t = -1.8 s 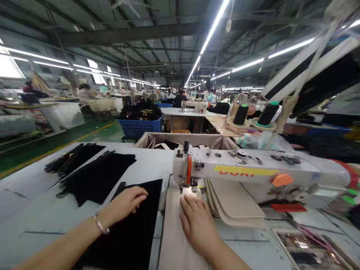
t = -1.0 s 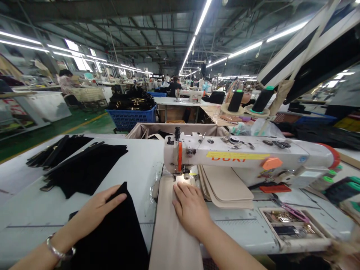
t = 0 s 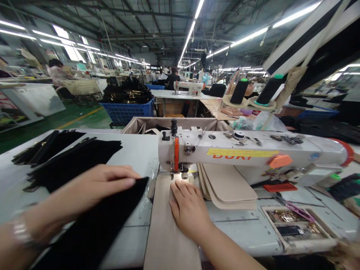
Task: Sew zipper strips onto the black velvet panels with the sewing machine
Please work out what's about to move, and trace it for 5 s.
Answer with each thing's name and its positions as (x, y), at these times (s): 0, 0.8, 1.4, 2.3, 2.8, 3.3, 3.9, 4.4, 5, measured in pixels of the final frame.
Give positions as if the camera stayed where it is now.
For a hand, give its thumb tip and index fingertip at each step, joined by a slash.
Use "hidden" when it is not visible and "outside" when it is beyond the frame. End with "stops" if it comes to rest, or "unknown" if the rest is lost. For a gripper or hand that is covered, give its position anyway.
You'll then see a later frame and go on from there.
black velvet panel with zipper: (96, 232) (152, 226) (148, 225) (146, 220) (144, 222) (142, 212) (146, 191) (147, 182) (149, 166)
beige rounded panel: (170, 232) (188, 235) (184, 231) (185, 219) (185, 224) (184, 218) (182, 197) (181, 190) (182, 180)
left hand: (136, 182)/(137, 179) (167, 178)/(168, 179) (167, 195)/(173, 185) outside outside (165, 227)/(179, 210) (160, 228)/(173, 217) (159, 223)/(172, 225) (163, 196)/(174, 196)
right hand: (172, 200)/(171, 185) (181, 197)/(172, 183) (176, 198)/(172, 184) outside/(174, 251) outside/(173, 266) (176, 255)/(171, 256) (178, 236)/(172, 224) (178, 230)/(172, 222) (179, 211)/(174, 197)

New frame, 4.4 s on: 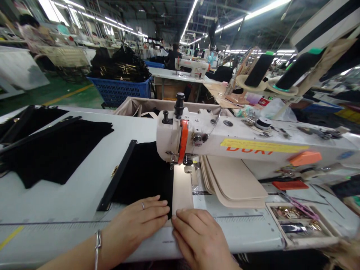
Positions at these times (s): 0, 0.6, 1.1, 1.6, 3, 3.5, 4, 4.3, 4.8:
black velvet panel with zipper: (142, 174) (144, 154) (145, 142) (144, 140) hidden hidden hidden hidden hidden
beige rounded panel: (182, 184) (182, 172) (179, 168) (179, 167) hidden hidden hidden hidden hidden
beige rounded panel: (233, 178) (233, 178) (233, 178) (233, 178) (245, 180) (179, 240) (170, 225) (167, 222) (169, 220)
left hand: (155, 221)/(170, 222) (161, 189)/(172, 189) (164, 171)/(171, 173) (164, 168)/(170, 171) (169, 210)/(175, 196) (168, 247)/(155, 197) (169, 196)/(176, 182) (169, 185)/(175, 174) (169, 181)/(176, 172)
right hand: (178, 231)/(171, 221) (179, 206)/(174, 190) (175, 192)/(173, 174) (174, 191)/(173, 174) (236, 203)/(224, 187) unknown

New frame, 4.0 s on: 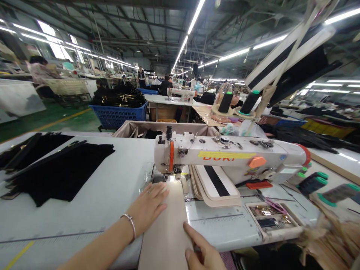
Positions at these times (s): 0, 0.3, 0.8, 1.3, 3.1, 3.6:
beige rounded panel: (166, 229) (164, 225) (165, 224) (162, 227) (164, 233) (179, 233)
black velvet panel with zipper: (63, 171) (63, 171) (63, 171) (63, 171) (81, 234) (143, 228)
left hand: (165, 204)/(171, 192) (165, 195)/(169, 185) (165, 192)/(170, 183) (125, 176)/(130, 172) (123, 183)/(123, 183) (160, 181)/(159, 183)

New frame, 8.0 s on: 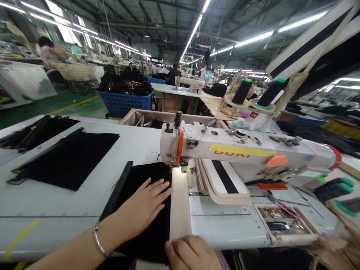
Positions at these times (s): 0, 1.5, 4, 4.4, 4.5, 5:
beige rounded panel: (180, 211) (179, 174) (154, 137) (152, 115) (152, 115) hidden
black velvet panel with zipper: (139, 206) (149, 159) (123, 128) (130, 108) (130, 108) hidden
left hand: (162, 204)/(173, 192) (155, 210)/(169, 210) (152, 165)/(153, 163) (149, 160)/(151, 149) (146, 163)/(149, 152) (141, 192)/(148, 178)
right hand: (174, 245)/(167, 242) (174, 214)/(168, 206) unknown

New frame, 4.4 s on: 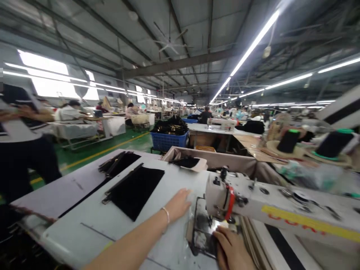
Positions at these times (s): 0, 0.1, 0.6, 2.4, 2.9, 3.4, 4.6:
beige panel with black stripe: (284, 251) (284, 251) (295, 264) outside outside outside outside
left hand: (192, 203)/(193, 191) (190, 207)/(192, 195) (185, 242)/(192, 225) (216, 252)/(220, 241) (216, 245)/(220, 236) (215, 245)/(219, 236) (136, 201)/(143, 193)
right hand: (224, 247)/(214, 237) (225, 249)/(214, 236) outside/(291, 256) unknown

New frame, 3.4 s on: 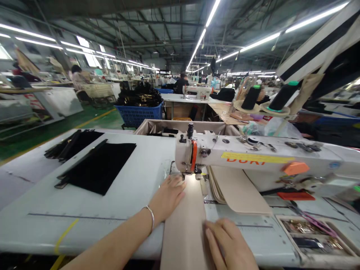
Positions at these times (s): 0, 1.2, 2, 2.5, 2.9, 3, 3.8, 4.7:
beige panel with black stripe: (184, 225) (184, 228) (183, 235) (186, 231) (185, 232) (188, 231) (199, 233) (197, 236)
black velvet panel with zipper: (98, 167) (99, 164) (121, 172) (127, 226) (137, 232) (140, 234) (164, 223) (161, 227)
left hand: (182, 193)/(187, 186) (98, 179)/(107, 169) (135, 192)/(138, 191) (153, 179)/(148, 176) unknown

